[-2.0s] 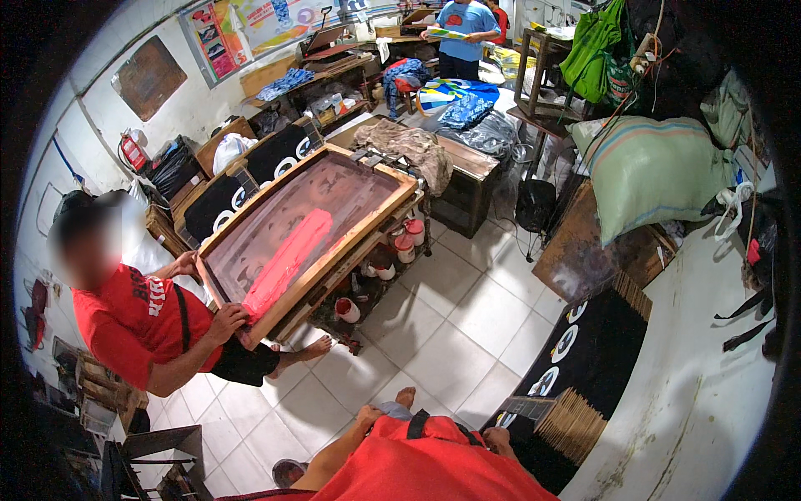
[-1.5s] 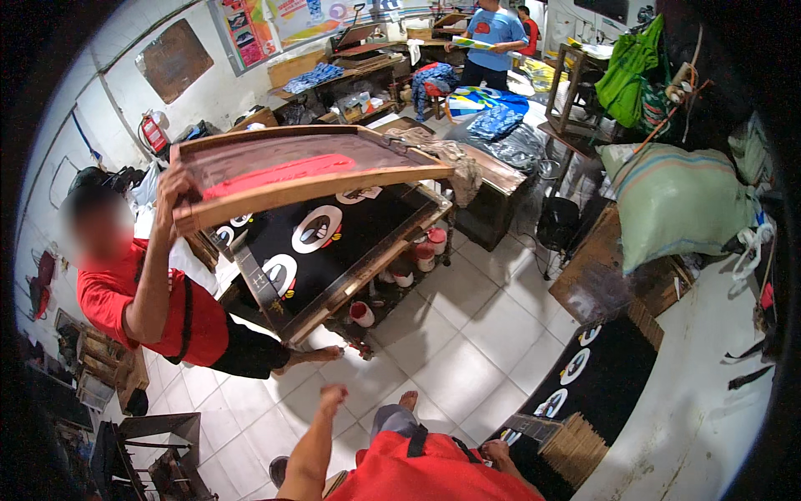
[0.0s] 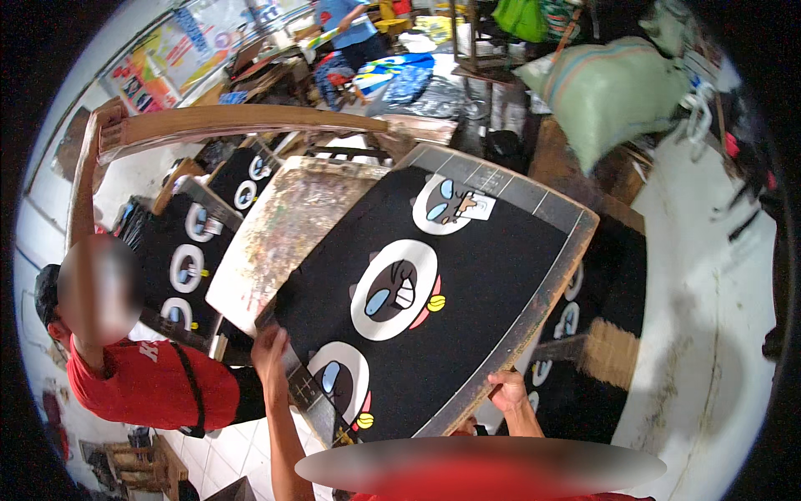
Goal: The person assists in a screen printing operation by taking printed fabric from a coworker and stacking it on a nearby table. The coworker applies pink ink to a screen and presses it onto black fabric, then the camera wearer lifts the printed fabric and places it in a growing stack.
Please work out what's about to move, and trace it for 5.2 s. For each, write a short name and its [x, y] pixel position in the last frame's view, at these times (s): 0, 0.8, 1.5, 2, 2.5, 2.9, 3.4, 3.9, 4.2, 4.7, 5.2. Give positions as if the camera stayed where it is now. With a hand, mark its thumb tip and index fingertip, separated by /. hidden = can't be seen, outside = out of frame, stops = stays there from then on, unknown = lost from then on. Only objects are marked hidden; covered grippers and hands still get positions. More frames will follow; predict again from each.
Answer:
board with black cat-print shirt: [419, 294] [543, 237] [479, 312] [509, 336] [551, 331] [567, 307] [573, 290] stops
left hand: [282, 333]/[279, 328] [407, 47]/[379, 73] [506, 343]/[514, 311] [409, 350]/[408, 334] [388, 360]/[380, 358] [422, 368]/[417, 371] [418, 381]/[414, 385] [419, 364]/[415, 368] [417, 365]/[415, 368] [424, 353]/[419, 357] [403, 341]/[402, 344]
right hand: [492, 378]/[490, 358] [507, 430]/[518, 409] [507, 369]/[523, 360] [522, 339]/[532, 336] [570, 332]/[578, 330] [585, 304]/[591, 305] [589, 285]/[593, 285] [589, 285]/[594, 285] [589, 284]/[595, 285] [582, 285]/[592, 286] [515, 389]/[520, 394]

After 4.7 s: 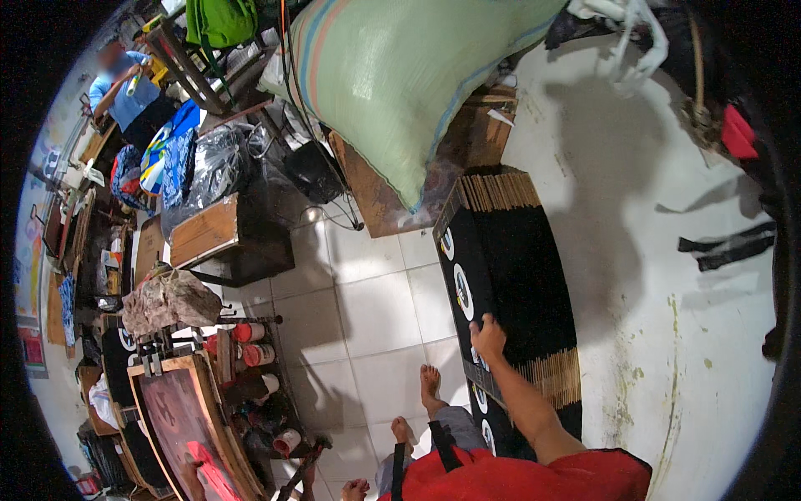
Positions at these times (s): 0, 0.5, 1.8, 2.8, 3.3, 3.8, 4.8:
left hand: [363, 480]/[362, 481] [341, 473]/[342, 472] outside outside outside/[389, 498] outside [371, 490]/[370, 491]
right hand: [473, 327]/[487, 318] [462, 448]/[470, 445] [495, 472]/[497, 476] [476, 451]/[478, 455] [476, 450]/[478, 451] [476, 463]/[481, 459] [466, 462]/[469, 461]

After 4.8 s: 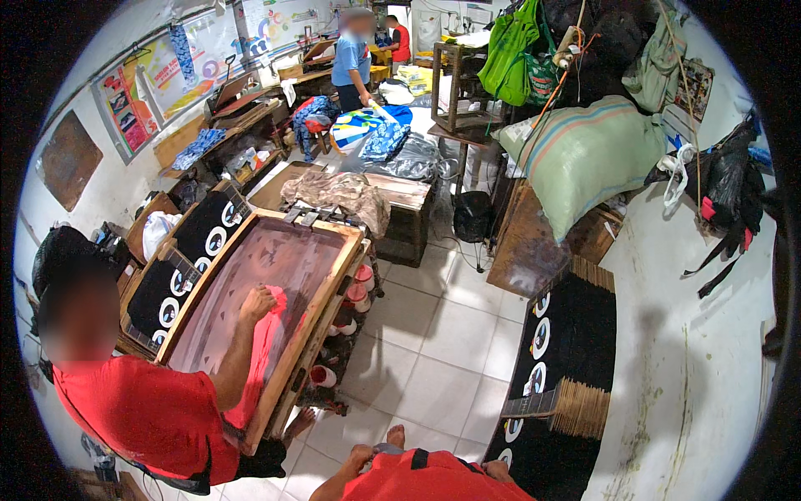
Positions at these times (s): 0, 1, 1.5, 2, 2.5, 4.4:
board with black cat-print shirt: hidden hidden [287, 340] [263, 316] [303, 336] [465, 446]
left hand: [378, 453]/[373, 456] [383, 457]/[380, 458] [296, 439]/[292, 442] [248, 428]/[249, 434] [227, 446]/[224, 446] [482, 493]/[491, 480]
right hand: [484, 467]/[485, 470] [486, 459]/[487, 459] [473, 444]/[473, 447] [310, 336]/[308, 336] [361, 374]/[360, 365] outside/[490, 495]

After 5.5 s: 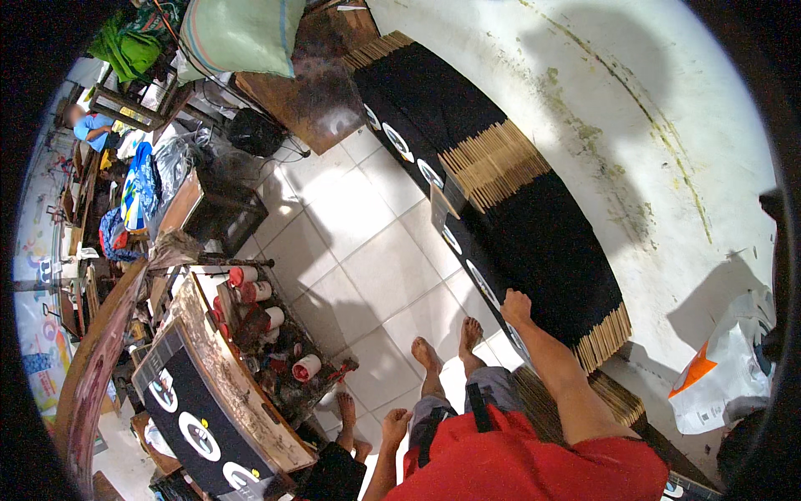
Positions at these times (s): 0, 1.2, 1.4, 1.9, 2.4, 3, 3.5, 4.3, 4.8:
board with black cat-print shirt: [488, 286] [497, 278] [496, 277] [467, 255] stops
left hand: [409, 415]/[406, 414] [399, 421]/[397, 421] [400, 424]/[399, 424] [394, 403]/[394, 404] [363, 388]/[364, 389] [360, 376]/[361, 379] [387, 388]/[386, 386] [413, 368]/[411, 372] [405, 357]/[404, 362]
right hand: [508, 305]/[511, 298] [522, 293]/[524, 288] [521, 294]/[525, 285] [486, 333]/[495, 327] [492, 379]/[498, 374] [487, 372]/[490, 370] [499, 313]/[502, 314] [496, 290]/[498, 288] [475, 269]/[478, 274]

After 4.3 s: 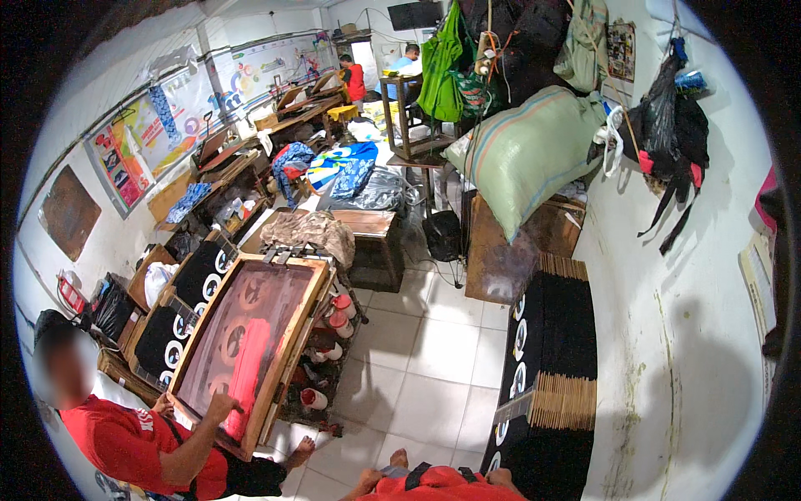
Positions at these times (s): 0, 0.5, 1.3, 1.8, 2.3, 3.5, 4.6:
right hand: [489, 481]/[490, 481] [491, 458]/[489, 462] [486, 466]/[482, 469] [487, 481]/[488, 482] [486, 474]/[485, 477] stops

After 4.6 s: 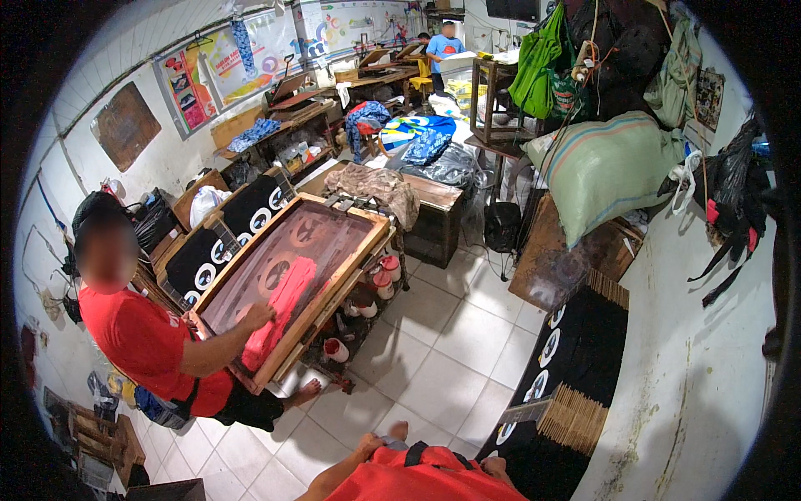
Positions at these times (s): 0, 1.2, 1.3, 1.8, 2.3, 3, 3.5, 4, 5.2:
board with black cat-print shirt: hidden hidden hidden hidden hidden hidden [291, 280] [287, 276] [428, 327]
left hand: [385, 444]/[382, 444] [387, 445]/[382, 445] [387, 445]/[382, 445] [386, 444]/[383, 444] [387, 444]/[383, 445] [388, 445]/[384, 446] [344, 425]/[343, 429] [261, 377]/[259, 376] [291, 327]/[291, 326]
right hand: [480, 466]/[479, 468] [483, 460]/[479, 464] [482, 463]/[480, 466] [484, 460]/[480, 463] [480, 469]/[477, 467] [480, 463]/[479, 463] [480, 470]/[481, 469] [378, 369]/[380, 368] [471, 417]/[476, 407]

